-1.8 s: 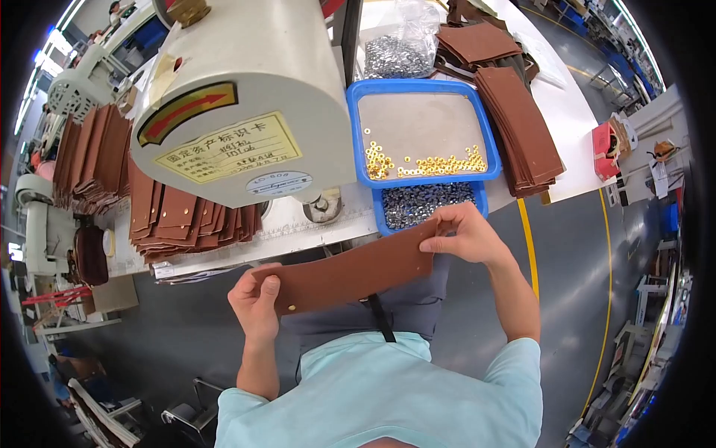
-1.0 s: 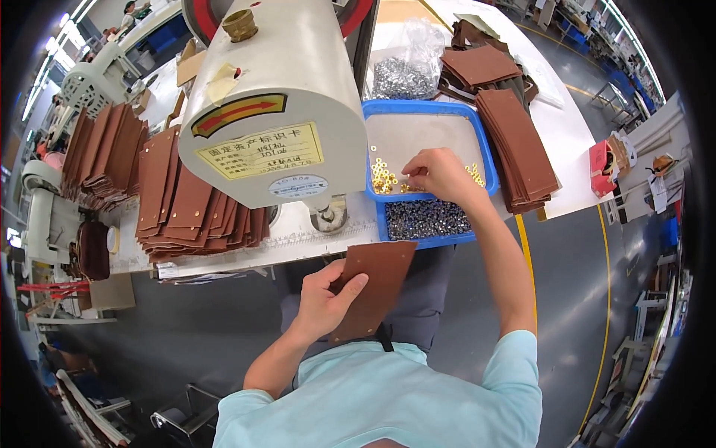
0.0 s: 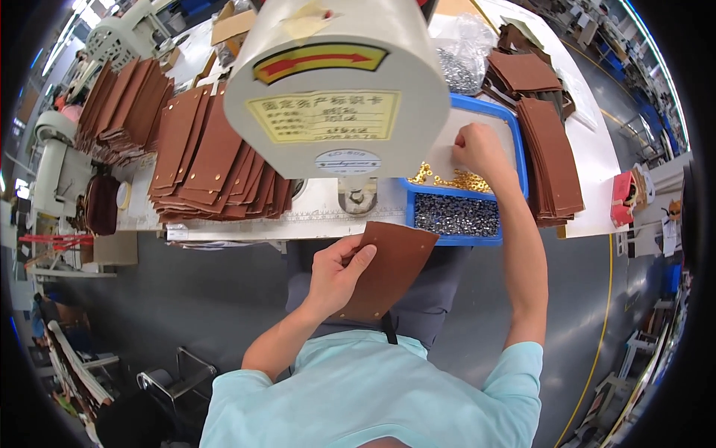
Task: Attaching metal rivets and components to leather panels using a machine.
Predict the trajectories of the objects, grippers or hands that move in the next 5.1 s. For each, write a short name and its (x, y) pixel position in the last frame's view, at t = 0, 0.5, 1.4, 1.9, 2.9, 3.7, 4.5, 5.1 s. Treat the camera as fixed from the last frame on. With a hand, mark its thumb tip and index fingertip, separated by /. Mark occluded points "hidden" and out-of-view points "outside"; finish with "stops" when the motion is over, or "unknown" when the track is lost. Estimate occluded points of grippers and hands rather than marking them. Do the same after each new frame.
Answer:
brown leather panel: (387, 270) (385, 293) (410, 296) (399, 293) (384, 292) (408, 311) (395, 297) (391, 262)
left hand: (371, 251)/(375, 237) (390, 261)/(398, 242) (396, 297)/(395, 289) (397, 312)/(395, 309) (394, 316)/(396, 320) (397, 313)/(396, 305) (405, 311)/(408, 280) (376, 285)/(394, 262)
right hand: (456, 147)/(457, 145) (401, 257)/(402, 249) (444, 215)/(442, 208) (431, 274)/(424, 267) (417, 305)/(410, 299) (418, 319)/(412, 301) (406, 296)/(409, 293) (428, 170)/(425, 160)

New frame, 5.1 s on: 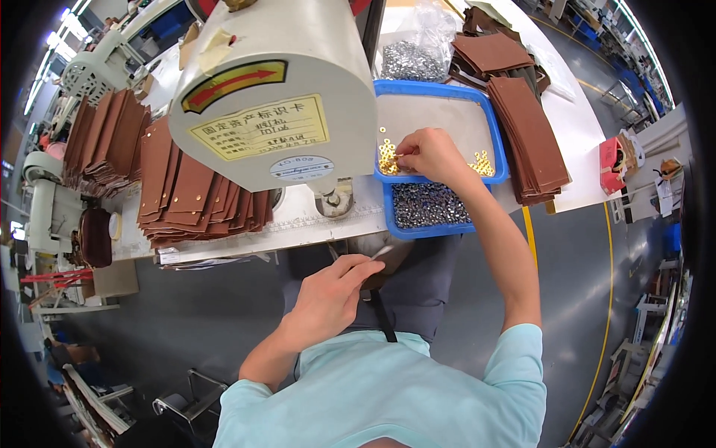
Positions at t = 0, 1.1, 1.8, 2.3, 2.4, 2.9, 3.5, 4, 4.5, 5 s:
brown leather panel: (375, 260) (382, 271) (392, 276) (384, 281) (383, 284) (387, 293) (380, 296) (376, 301) (367, 302) (351, 286)
left hand: (363, 284)/(377, 259) (374, 282)/(374, 263) (368, 294)/(368, 295) (377, 305)/(383, 297) (374, 303)/(379, 296) (370, 304)/(373, 295) (391, 312)/(384, 289) (392, 319)/(387, 298) (382, 319)/(377, 297) (295, 267)/(301, 263)
right hand: (403, 163)/(399, 153) (384, 276)/(380, 265) (418, 207)/(416, 204) (397, 290)/(391, 288) (397, 290)/(390, 287) (404, 301)/(391, 293) (393, 295)/(392, 285) (391, 296)/(395, 299) (375, 302)/(373, 288) (410, 281)/(408, 271)

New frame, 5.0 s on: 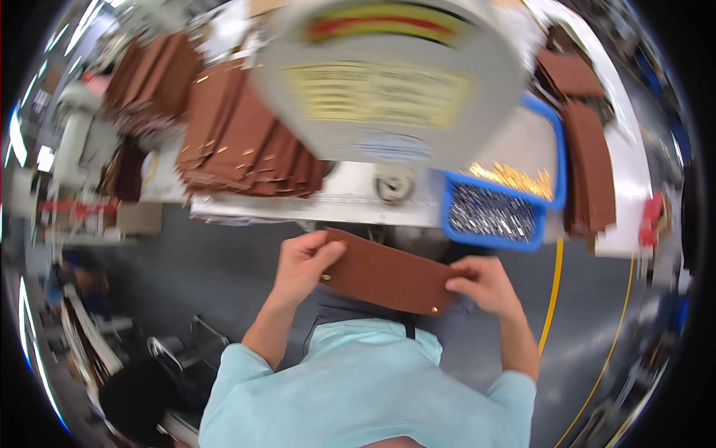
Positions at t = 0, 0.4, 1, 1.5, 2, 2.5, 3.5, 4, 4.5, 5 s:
brown leather panel: (388, 276) (367, 277) (217, 254) (186, 162) (209, 112) stops
brown leather panel: (593, 164) (593, 164) (593, 164) (593, 164) (593, 164) (586, 165) (423, 281) (422, 273) (433, 274) (441, 271)
left hand: (339, 244)/(346, 241) (309, 271)/(308, 263) (209, 242)/(228, 246) (162, 146)/(189, 137) (231, 141)/(225, 126) (405, 291)/(408, 287) (411, 240)/(421, 232) (402, 244)/(411, 232) (424, 244)/(435, 236) (428, 266)/(437, 249)
right hand: (447, 285)/(447, 275) (424, 274)/(419, 262) (310, 321)/(299, 296) (386, 297)/(384, 288) (477, 282)/(481, 278) (572, 188)/(601, 168) (482, 162)/(477, 154) (467, 122)/(466, 117) (451, 251)/(454, 243) (444, 258)/(449, 250)

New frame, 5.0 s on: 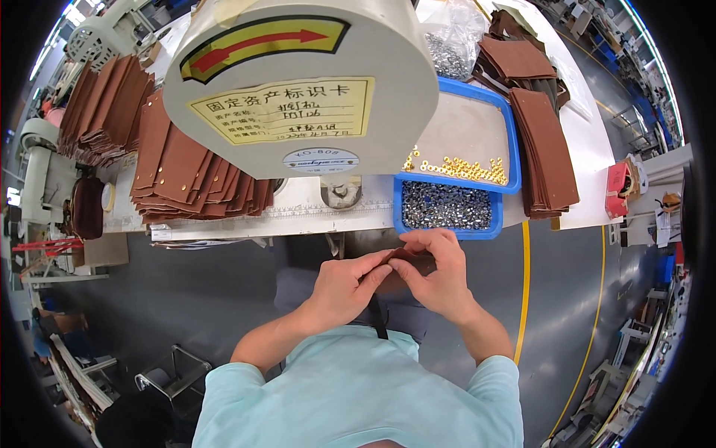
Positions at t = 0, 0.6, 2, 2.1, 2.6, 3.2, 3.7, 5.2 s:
brown leather panel: (397, 271) (383, 271) (363, 271) (367, 271) (399, 308) (392, 284) (378, 272) (387, 267)
left hand: (386, 267)/(393, 249) (375, 289)/(377, 289) (378, 305)/(383, 301) (378, 303)/(382, 299) (382, 311)/(388, 304) (377, 289)/(393, 246) (353, 270)/(373, 235) (374, 289)/(373, 286)
right hand: (400, 257)/(403, 249) (424, 208)/(423, 200) (395, 304)/(392, 297) (396, 305)/(392, 296) (395, 318)/(395, 300) (405, 256)/(405, 243) (420, 157)/(420, 152) (424, 208)/(423, 202)

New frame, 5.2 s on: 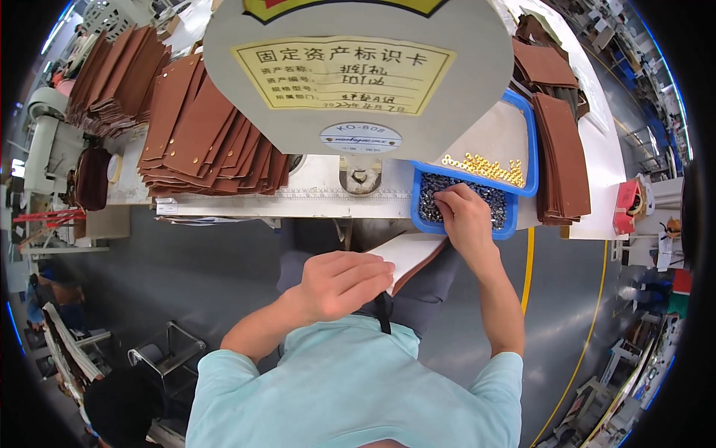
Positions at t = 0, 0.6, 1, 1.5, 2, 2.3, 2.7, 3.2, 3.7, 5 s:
brown leather panel: (405, 258) (394, 263) (387, 265) (397, 271) (398, 286) (389, 291) (384, 268) (402, 281) (392, 265) (398, 273)
left hand: (386, 279)/(386, 277) (389, 296)/(390, 300) (388, 300)/(389, 300) (388, 297)/(392, 293) (396, 305)/(399, 288) (405, 314)/(404, 275) (333, 265)/(331, 250) (392, 268)/(396, 258) (378, 230)/(385, 224) (395, 279)/(401, 263)
right hand: (439, 202)/(438, 196) (416, 293)/(409, 286) (405, 295)/(398, 295) (407, 302)/(403, 289) (396, 302)/(403, 289) (393, 299)/(399, 287) (441, 283)/(440, 261) (447, 185)/(442, 172) (455, 148)/(458, 150) (440, 206)/(440, 196)

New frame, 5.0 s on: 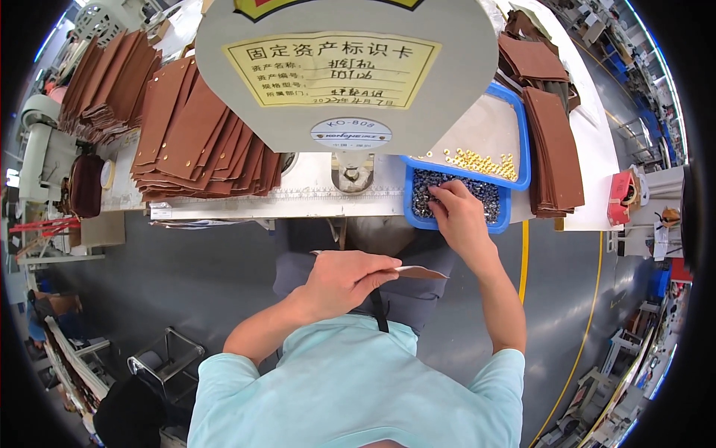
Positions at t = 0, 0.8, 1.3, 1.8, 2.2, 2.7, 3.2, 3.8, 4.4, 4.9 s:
brown leather panel: (394, 270) (382, 274) (382, 258) (367, 252) (369, 272) (371, 291) (392, 269) (379, 263) (391, 278) (382, 276)
left hand: (391, 276)/(396, 260) (387, 295)/(388, 289) (394, 292)/(388, 289) (388, 286)/(384, 284) (386, 305)/(386, 299) (394, 317)/(399, 293) (381, 278)/(389, 254) (363, 256)/(375, 228) (379, 260)/(390, 235) (379, 264)/(383, 241)
right hand: (433, 202)/(433, 193) (428, 226)/(429, 220) (409, 291)/(403, 287) (407, 287)/(399, 280) (397, 317)/(397, 297) (401, 312)/(398, 305) (457, 171)/(459, 160) (445, 146)/(445, 142) (403, 253)/(405, 244) (392, 258)/(400, 248)

